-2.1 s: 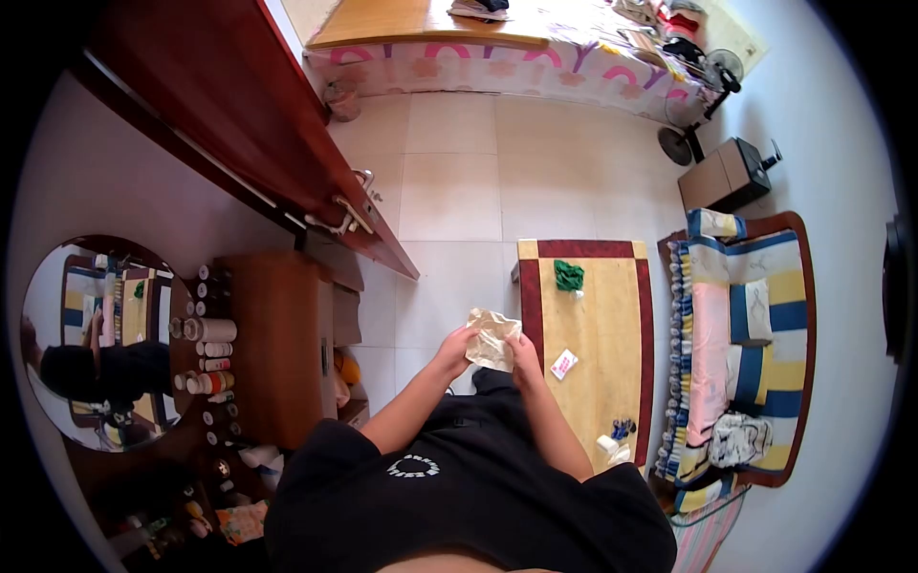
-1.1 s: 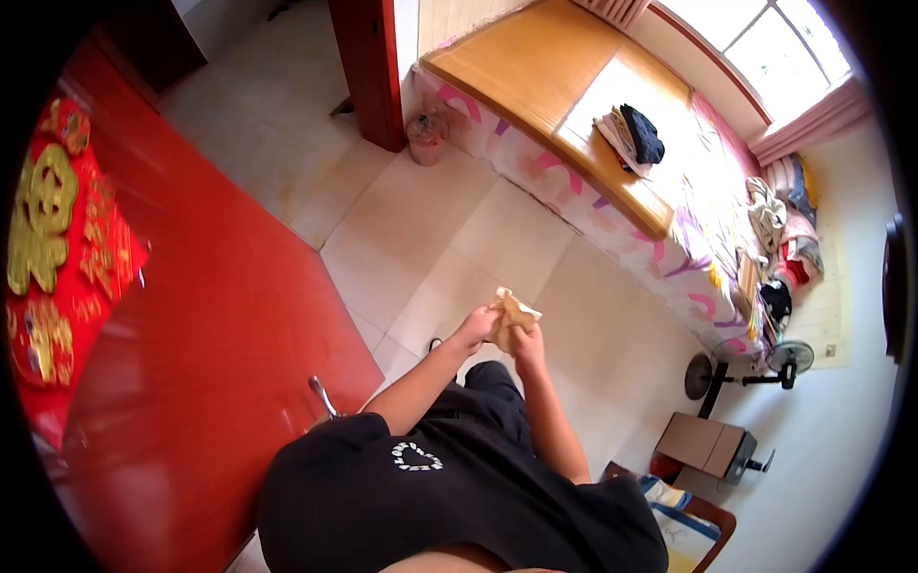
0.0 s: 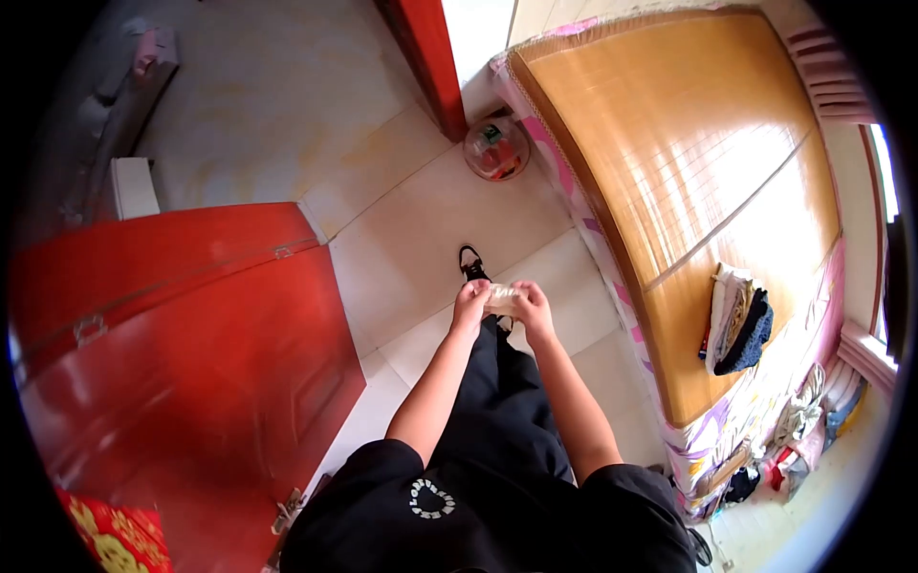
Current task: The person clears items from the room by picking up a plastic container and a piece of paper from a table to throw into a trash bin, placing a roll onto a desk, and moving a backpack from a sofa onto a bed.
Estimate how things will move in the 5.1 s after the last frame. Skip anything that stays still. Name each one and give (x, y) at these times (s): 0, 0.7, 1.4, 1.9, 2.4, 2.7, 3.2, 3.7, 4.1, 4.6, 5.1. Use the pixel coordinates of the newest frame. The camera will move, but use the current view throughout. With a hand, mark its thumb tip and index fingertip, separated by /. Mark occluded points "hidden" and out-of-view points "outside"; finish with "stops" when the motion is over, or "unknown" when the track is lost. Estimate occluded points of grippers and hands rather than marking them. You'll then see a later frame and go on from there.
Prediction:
crumpled beige tissue: (502, 299) (512, 171) (505, 164) stops
left hand: (489, 288)/(488, 283) (501, 168)/(497, 170) (513, 216)/(519, 217) (494, 380)/(505, 361) (484, 538)/(479, 527) (470, 554)/(464, 547) (409, 565)/(404, 561) outside (346, 560)/(344, 561) (330, 569)/(329, 569) (335, 552)/(334, 551)
right hand: (519, 294)/(513, 285) (521, 160)/(519, 163) (526, 207)/(520, 210) (545, 346)/(524, 353) (481, 519)/(482, 521) (460, 537)/(462, 538) (393, 550)/(397, 551) (332, 567)/(335, 567) (320, 553)/(322, 553) (310, 560)/(313, 559) (331, 545)/(332, 543)

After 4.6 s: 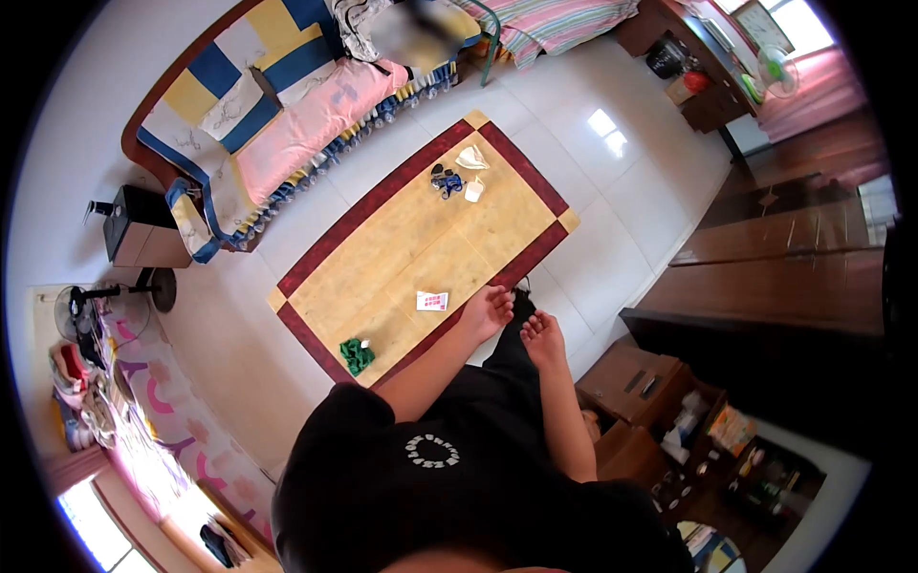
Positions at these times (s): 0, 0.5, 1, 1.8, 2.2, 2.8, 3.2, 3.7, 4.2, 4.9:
folded cream tissue: (470, 158) (470, 158) (468, 162) (522, 304) (444, 422) (404, 516) (390, 537) outside stops
left hand: (496, 290)/(500, 290) (506, 201)/(509, 198) (478, 159)/(472, 158) (525, 298)/(525, 299) (442, 441)/(444, 439) (403, 532)/(404, 527) (382, 564)/(381, 559) outside stops
right hand: (546, 314)/(539, 314) (521, 175)/(520, 178) (479, 159)/(473, 152) (524, 304)/(524, 300) (447, 442)/(445, 437) (398, 536)/(388, 537) (384, 555)/(378, 552) outside outside outside

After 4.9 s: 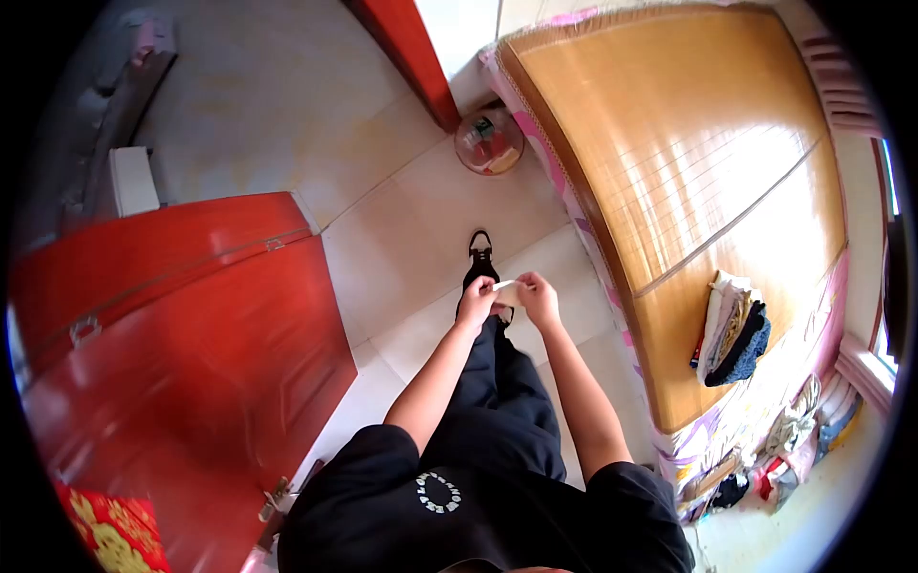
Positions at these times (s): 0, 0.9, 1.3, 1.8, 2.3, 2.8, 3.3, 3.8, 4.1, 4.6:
folded cream tissue: (505, 291) (501, 155) hidden hidden hidden hidden hidden hidden hidden hidden
left hand: (498, 289)/(496, 286) (501, 169)/(494, 160) (506, 166)/(504, 156) (510, 229)/(509, 234) (554, 385)/(550, 382) (503, 489)/(506, 476) (448, 539)/(445, 535) (388, 548)/(387, 545) (370, 541)/(369, 539) (302, 546)/(303, 545)
right hand: (520, 288)/(522, 278) (512, 153)/(511, 148) (514, 158)/(510, 150) (513, 226)/(513, 219) (556, 376)/(551, 374) (506, 501)/(504, 497) (444, 555)/(445, 552) (373, 558)/(381, 556) (352, 550)/(359, 550) (293, 544)/(298, 544)

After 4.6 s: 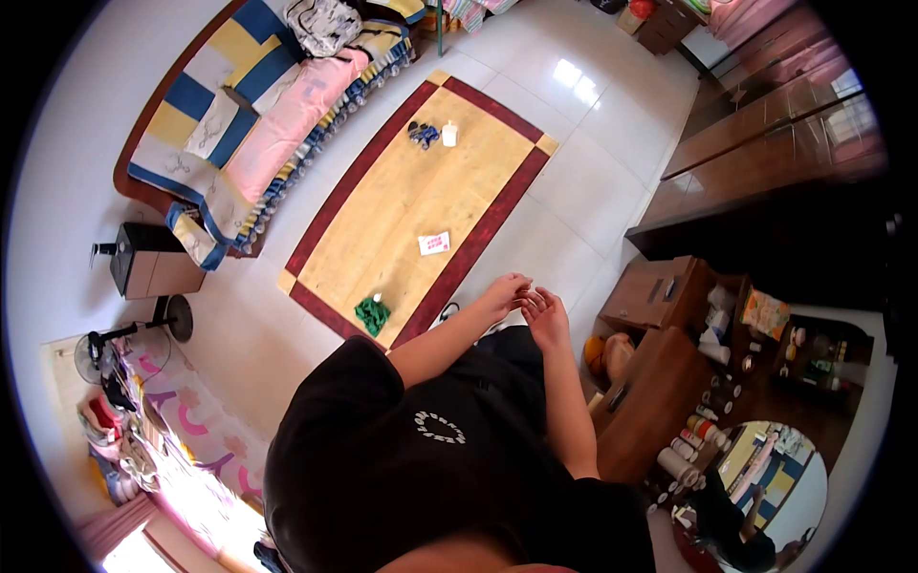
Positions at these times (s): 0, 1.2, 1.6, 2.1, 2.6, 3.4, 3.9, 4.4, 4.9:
small toilet paper roll: (449, 135) (449, 135) (471, 138) (575, 107) (561, 58) outside outside (500, 4) (621, 39)
left hand: (526, 280)/(525, 285) (457, 136)/(455, 140) (468, 132)/(467, 135) (573, 112)/(573, 107) (564, 49)/(559, 44) outside outside outside (630, 22)/(639, 33)
right hand: (550, 292)/(536, 288) (481, 125)/(479, 125) (477, 131)/(476, 131) (592, 93)/(579, 92) (583, 42)/(564, 38) outside outside outside (627, 24)/(630, 38)

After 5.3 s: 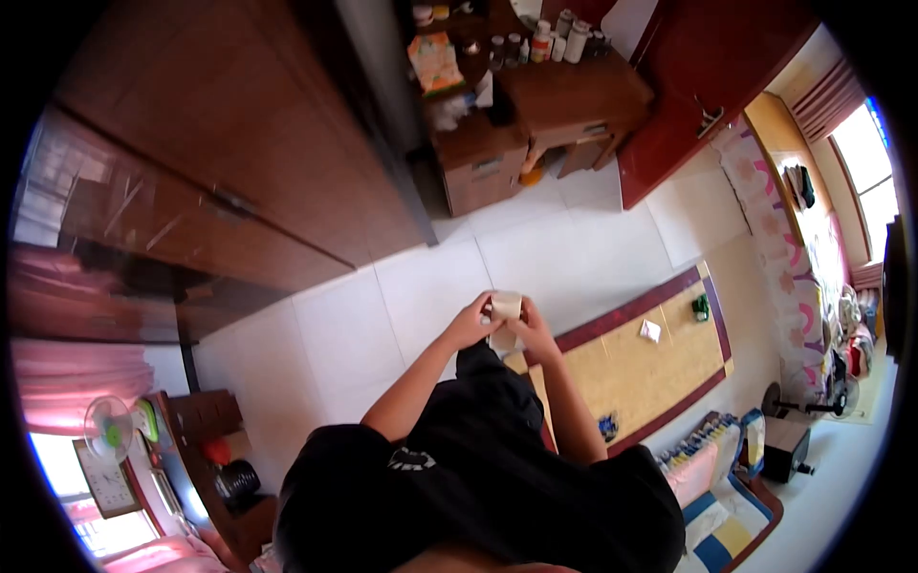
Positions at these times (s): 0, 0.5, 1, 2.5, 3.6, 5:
small toilet paper roll: (503, 311) (536, 144) (567, 62) hidden (699, 277) hidden
left hand: (501, 321)/(500, 295) (532, 184)/(529, 169) (564, 97)/(563, 87) (522, 371)/(515, 369) (554, 514)/(548, 515) outside
right hand: (510, 320)/(511, 298) (534, 188)/(538, 173) (566, 98)/(567, 88) (514, 325)/(511, 330) (545, 528)/(548, 522) outside

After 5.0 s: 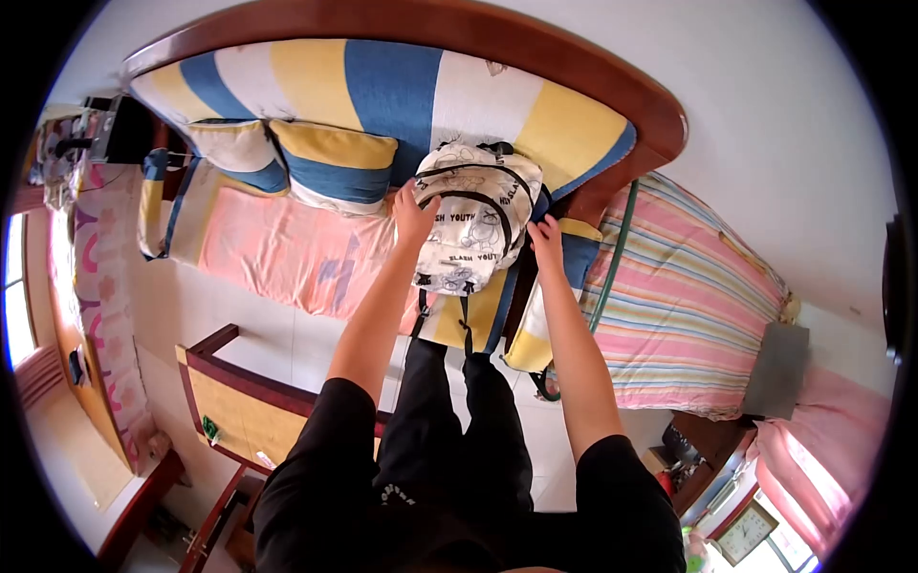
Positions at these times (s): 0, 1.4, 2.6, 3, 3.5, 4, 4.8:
white printed backpack: (472, 215) (579, 496) (714, 513) (756, 480) (786, 435) (791, 411) (789, 420)
left hand: (436, 199)/(413, 180) (568, 534)/(547, 528) (740, 500)/(732, 497) (773, 462)/(767, 457) (798, 415)/(792, 412) (801, 393)/(796, 391) (787, 416)/(784, 414)
right hand: (530, 222)/(547, 216) (620, 513)/(603, 521) (708, 532)/(702, 533) (752, 495)/(747, 497) (783, 447)/(780, 450) (786, 424)/(782, 421) (781, 416)/(778, 420)

